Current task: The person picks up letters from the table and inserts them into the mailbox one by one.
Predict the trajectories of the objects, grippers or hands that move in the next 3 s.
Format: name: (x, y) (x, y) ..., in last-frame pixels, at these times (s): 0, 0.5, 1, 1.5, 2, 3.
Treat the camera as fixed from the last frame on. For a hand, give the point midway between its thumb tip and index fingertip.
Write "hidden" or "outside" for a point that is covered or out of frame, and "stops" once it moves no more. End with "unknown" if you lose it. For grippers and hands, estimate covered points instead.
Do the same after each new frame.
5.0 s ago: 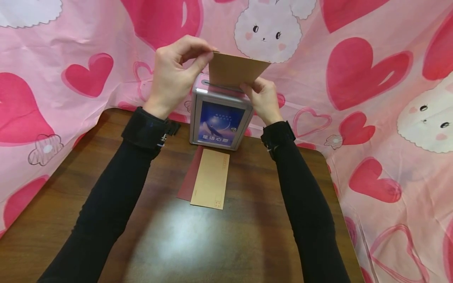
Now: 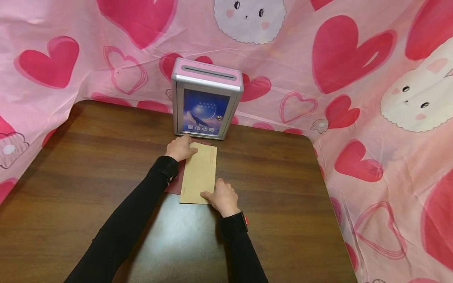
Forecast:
tan paper envelope: (199, 173) (204, 168) (207, 153) (216, 142) (222, 140) (211, 51)
left hand: (189, 147) (192, 137) (192, 122) (192, 140) (189, 167) (182, 23)
right hand: (205, 193) (207, 188) (209, 178) (224, 144) (237, 115) (221, 66)

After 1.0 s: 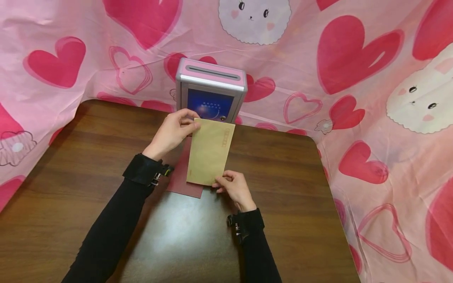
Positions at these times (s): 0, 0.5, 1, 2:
tan paper envelope: (210, 153) (220, 142) (226, 140) (216, 51)
left hand: (196, 122) (196, 140) (193, 167) (187, 24)
right hand: (212, 178) (228, 144) (241, 115) (225, 66)

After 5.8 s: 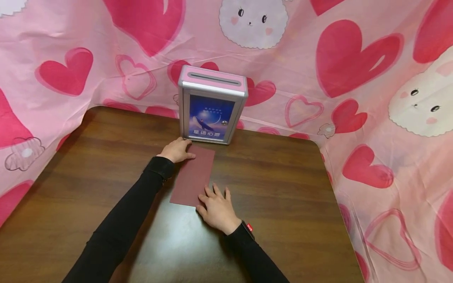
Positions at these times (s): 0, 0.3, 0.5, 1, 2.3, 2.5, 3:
dark red envelope: (193, 175) (193, 176) (195, 177) (202, 170) (225, 155) (228, 150) (230, 99)
left hand: (189, 149) (187, 151) (186, 149) (192, 137) (205, 175) (206, 180) (204, 122)
right hand: (194, 202) (196, 204) (197, 202) (213, 183) (231, 139) (236, 127) (233, 82)

